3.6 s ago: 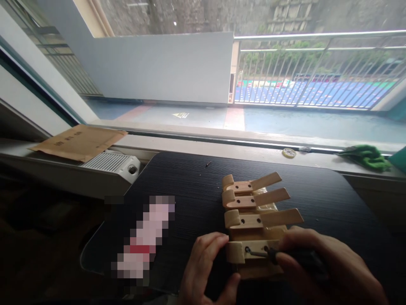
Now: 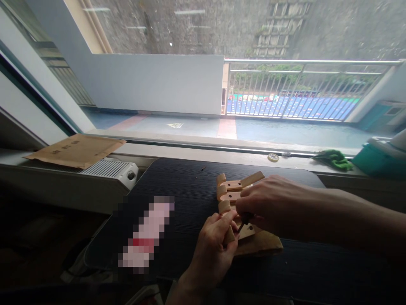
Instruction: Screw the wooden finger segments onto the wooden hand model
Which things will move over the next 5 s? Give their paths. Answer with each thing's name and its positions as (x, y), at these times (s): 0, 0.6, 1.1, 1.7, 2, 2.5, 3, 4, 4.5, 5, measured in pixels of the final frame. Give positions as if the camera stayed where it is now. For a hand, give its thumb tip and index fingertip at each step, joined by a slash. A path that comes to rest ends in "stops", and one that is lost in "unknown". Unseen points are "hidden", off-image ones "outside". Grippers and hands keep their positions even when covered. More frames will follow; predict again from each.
left hand: (232, 235)/(240, 213) (233, 240)/(244, 219) (233, 240)/(243, 218) (225, 238)/(230, 215) stops

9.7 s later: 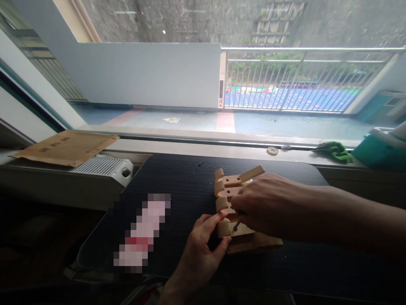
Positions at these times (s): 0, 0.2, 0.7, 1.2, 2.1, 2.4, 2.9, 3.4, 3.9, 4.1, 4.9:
black-handled screwdriver: (239, 222) (243, 219) (240, 220) (241, 217) (235, 169) stops
curved wooden finger segment: (242, 230) (242, 229) (242, 230) (242, 229) (240, 189) stops
left hand: (225, 237)/(227, 213) (225, 236)/(227, 214) (226, 236)/(227, 213) (231, 258)/(220, 218) (222, 171)/(221, 171) (227, 184)/(224, 175) (228, 193)/(233, 181) (229, 192)/(233, 180) stops
right hand: (247, 210)/(245, 219) (251, 213)/(245, 221) (247, 217)/(246, 226) (255, 217)/(245, 223) (234, 170)/(226, 159) (242, 167)/(231, 162) (236, 169)/(228, 160) (238, 165)/(229, 156) (239, 164)/(226, 152) stops

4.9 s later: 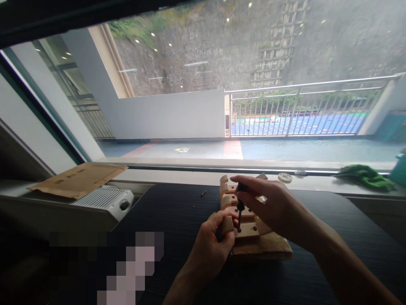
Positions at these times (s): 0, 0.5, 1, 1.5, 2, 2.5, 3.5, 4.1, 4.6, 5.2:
right hand: (240, 195)/(228, 181) (242, 195)/(230, 181) (239, 199)/(226, 185) (241, 199)/(228, 185) (245, 196)/(233, 182) (246, 193)/(234, 182) (243, 202)/(225, 190) (243, 203)/(227, 190) (244, 197)/(230, 186) (246, 199)/(229, 188)

